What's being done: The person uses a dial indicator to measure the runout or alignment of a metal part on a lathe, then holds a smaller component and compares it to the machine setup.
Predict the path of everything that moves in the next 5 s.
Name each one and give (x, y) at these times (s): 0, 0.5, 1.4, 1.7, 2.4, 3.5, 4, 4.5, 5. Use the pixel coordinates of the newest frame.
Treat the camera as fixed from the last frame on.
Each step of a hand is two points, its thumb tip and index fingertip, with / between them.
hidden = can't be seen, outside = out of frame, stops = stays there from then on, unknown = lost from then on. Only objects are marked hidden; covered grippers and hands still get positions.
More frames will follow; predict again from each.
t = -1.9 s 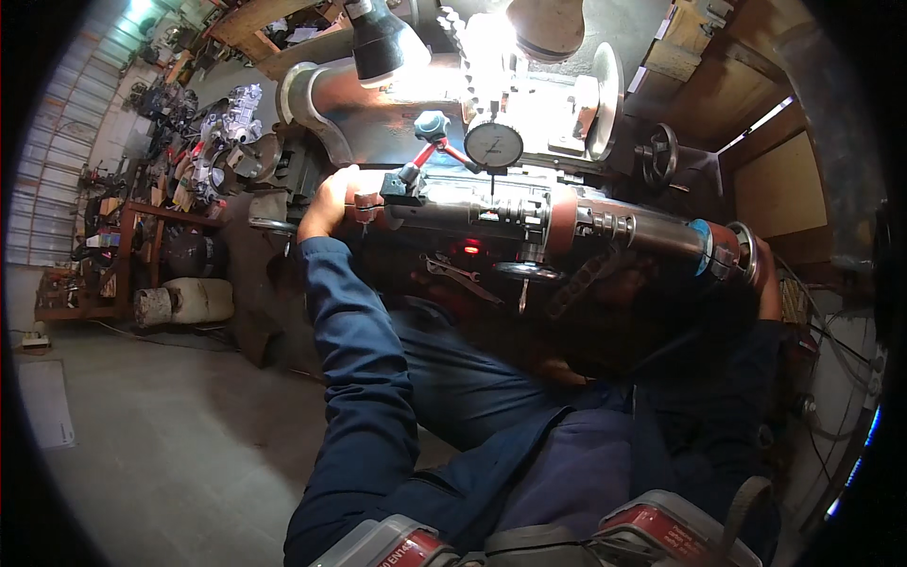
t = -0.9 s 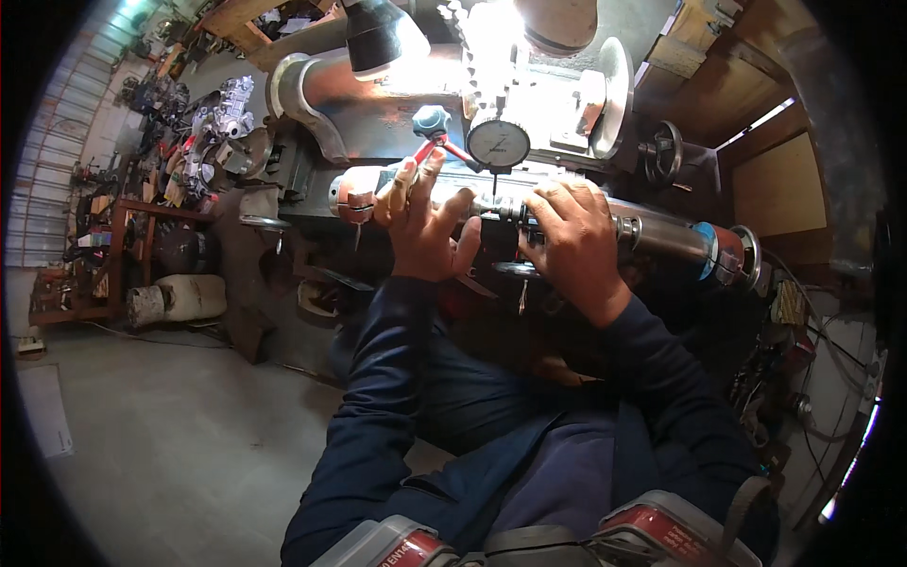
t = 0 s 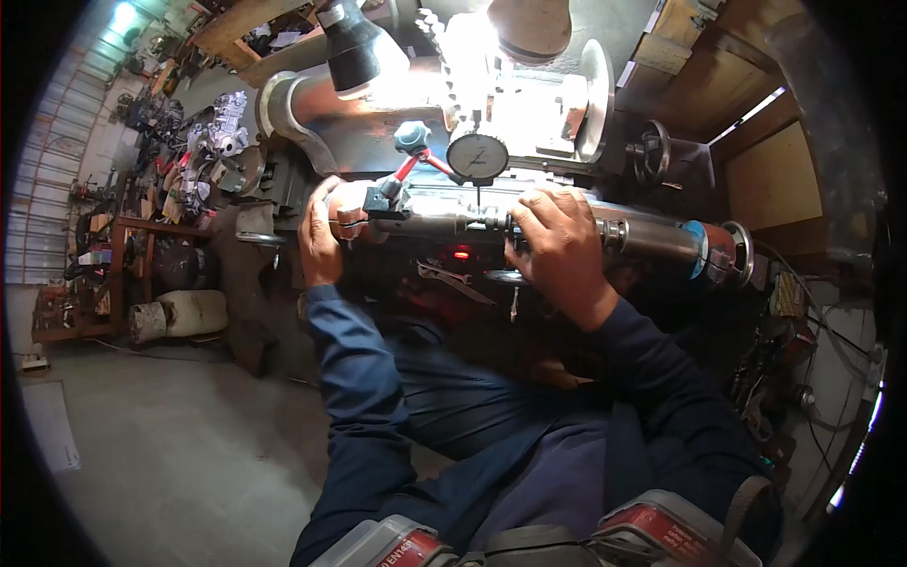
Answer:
left hand: (311, 201)/(332, 182) (323, 199)/(326, 169) (303, 193)/(310, 190) (305, 191)/(311, 188) (299, 182)/(316, 179) (495, 169)/(433, 130) (318, 180)/(340, 183) (323, 162)/(354, 183) (335, 169)/(356, 186)
right hand: (518, 238)/(520, 209) (718, 240)/(741, 204) (733, 268)/(731, 263) (748, 283)/(747, 277) (736, 248)/(730, 243) (765, 240)/(757, 228) (759, 226)/(750, 226) (723, 264)/(718, 253) (753, 266)/(746, 265)

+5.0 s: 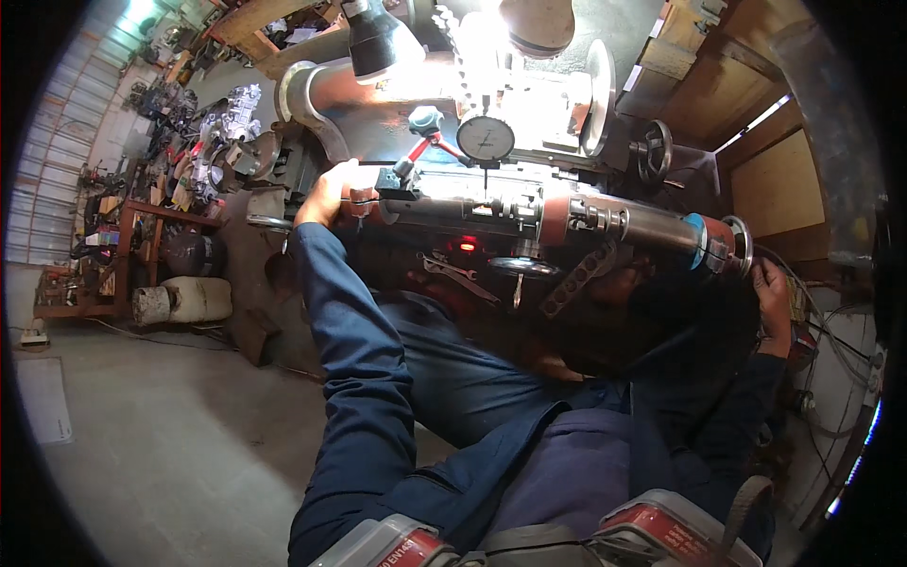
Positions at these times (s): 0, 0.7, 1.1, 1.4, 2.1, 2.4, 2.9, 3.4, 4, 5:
left hand: (349, 156)/(368, 174) (343, 172)/(358, 174) (328, 176)/(344, 171) (481, 221)/(477, 201) (479, 205)/(473, 193) (379, 198)/(369, 177) (348, 171)/(364, 163) (344, 176)/(339, 175) (311, 175)/(319, 173) (312, 174)/(319, 170)
right hand: (754, 264)/(748, 264) (637, 217)/(654, 176) (521, 227)/(520, 186) (522, 225)/(522, 190) (523, 225)/(522, 191) (521, 224)/(523, 192) (546, 232)/(547, 185) (773, 248)/(783, 231) (747, 234)/(742, 223) (759, 267)/(752, 261)

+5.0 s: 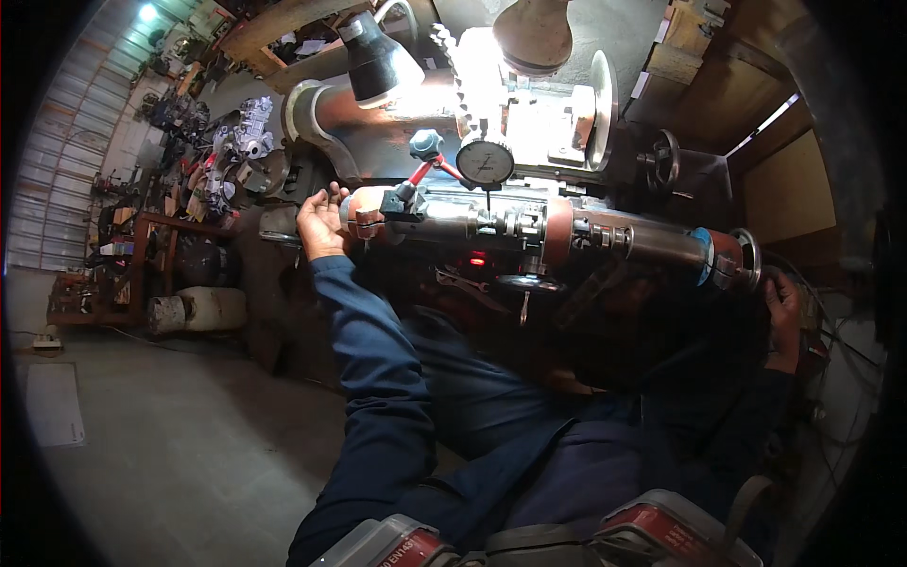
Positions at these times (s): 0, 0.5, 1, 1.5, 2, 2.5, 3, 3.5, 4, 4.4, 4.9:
left hand: (321, 191)/(328, 187) (318, 191)/(325, 188) (319, 189)/(327, 186) (320, 187)/(328, 184) (322, 184)/(327, 184) (326, 167)/(355, 187) (355, 198)/(363, 189) (335, 202)/(349, 182) (326, 204)/(341, 186) (343, 206)/(358, 192) (323, 236)/(331, 224)
right hand: (768, 279)/(761, 272) (763, 237)/(755, 235) (741, 279)/(739, 273) (762, 281)/(759, 272) (767, 238)/(757, 239) (765, 232)/(758, 227) (546, 241)/(550, 201) (528, 241)/(520, 211) (529, 238)/(521, 210) (525, 242)/(515, 221) (511, 276)/(505, 254)

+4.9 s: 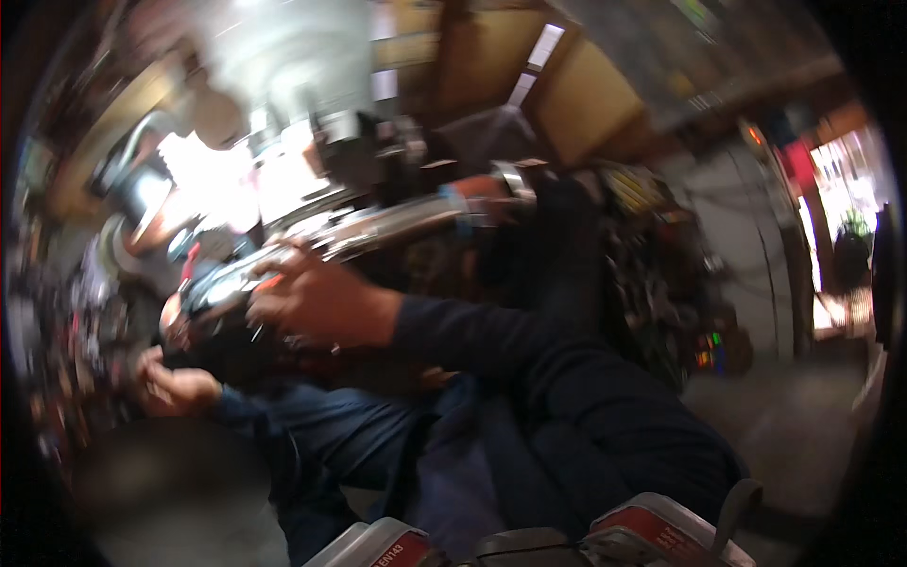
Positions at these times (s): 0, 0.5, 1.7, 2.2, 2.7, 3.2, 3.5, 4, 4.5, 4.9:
short steel camshaft: (269, 283) (480, 336) (543, 280) (468, 272) (410, 322) (390, 322) (378, 320) (378, 315) (388, 304) (393, 303)
small blue-handled tool: hidden hidden hidden hidden (466, 289) (415, 301) (430, 268) (425, 268) (404, 286) (415, 287)
left hand: (150, 360)/(155, 347) (449, 316)/(475, 308) (537, 269)/(544, 266) (469, 281)/(466, 250) (398, 334)/(411, 296) (395, 336)/(388, 301) (374, 333)/(381, 297) (352, 323)/(386, 289) (413, 315)/(381, 289) (417, 308)/(380, 296)
right hand: (287, 325)/(270, 310) (508, 353)/(503, 319) (634, 309)/(633, 307) (645, 258)/(644, 252) (475, 283)/(467, 271) (422, 300)/(412, 282) (425, 276)/(416, 256) (422, 266)/(410, 256) (408, 303)/(396, 276) (419, 301)/(404, 278)

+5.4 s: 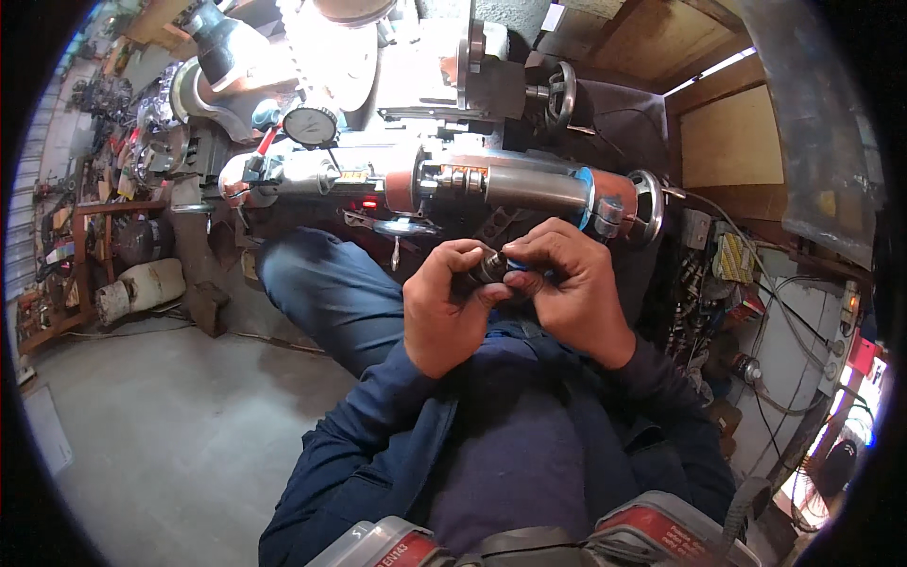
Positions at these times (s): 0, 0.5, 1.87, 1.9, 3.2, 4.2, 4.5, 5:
short steel camshaft: (486, 268) (502, 277) (494, 284) (494, 284) (497, 285) (513, 328) (484, 318) (491, 324)
small blue-handled tool: (516, 264) (527, 274) (525, 284) (525, 284) (529, 286) (576, 267) (590, 260) (556, 321)
left hand: (503, 284)/(480, 258) (513, 292)/(500, 268) (487, 303)/(497, 265) (494, 306)/(496, 265) (511, 300)/(498, 272) (495, 324)/(514, 306) (452, 292)/(503, 296) (459, 295)/(506, 305)
right hand: (518, 277)/(514, 256) (532, 287)/(526, 265) (524, 299)/(525, 268) (522, 299)/(524, 268) (532, 295)/(532, 279) (543, 337)/(539, 323) (597, 267)/(575, 255) (532, 325)/(519, 298)

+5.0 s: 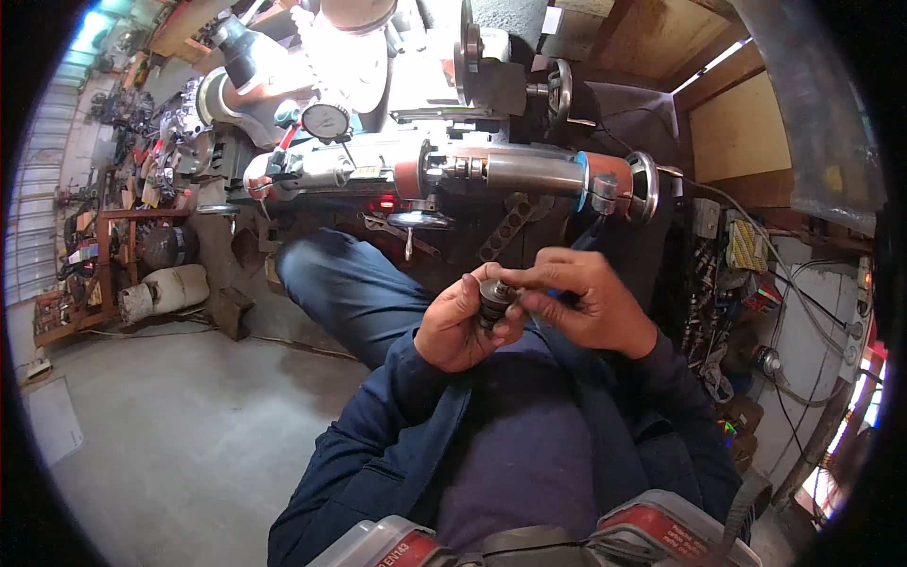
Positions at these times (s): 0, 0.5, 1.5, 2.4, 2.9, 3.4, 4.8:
short steel camshaft: (493, 299) (487, 295) (503, 288) (509, 297) (505, 292) (505, 285) (530, 298)
small blue-handled tool: (556, 293) (547, 290) (528, 284) (533, 295) (531, 287) (530, 283) hidden
left hand: (462, 271)/(507, 280) (453, 266)/(504, 272) (520, 301)/(500, 278) (508, 311)/(504, 284) (519, 305)/(505, 279) (517, 296)/(503, 277) (511, 263)/(542, 271)
right hand: (532, 298)/(519, 272) (569, 246)/(566, 242) (526, 298)/(531, 278) (541, 294)/(539, 282) (539, 292)/(540, 277) (535, 290)/(537, 274) (614, 282)/(617, 270)

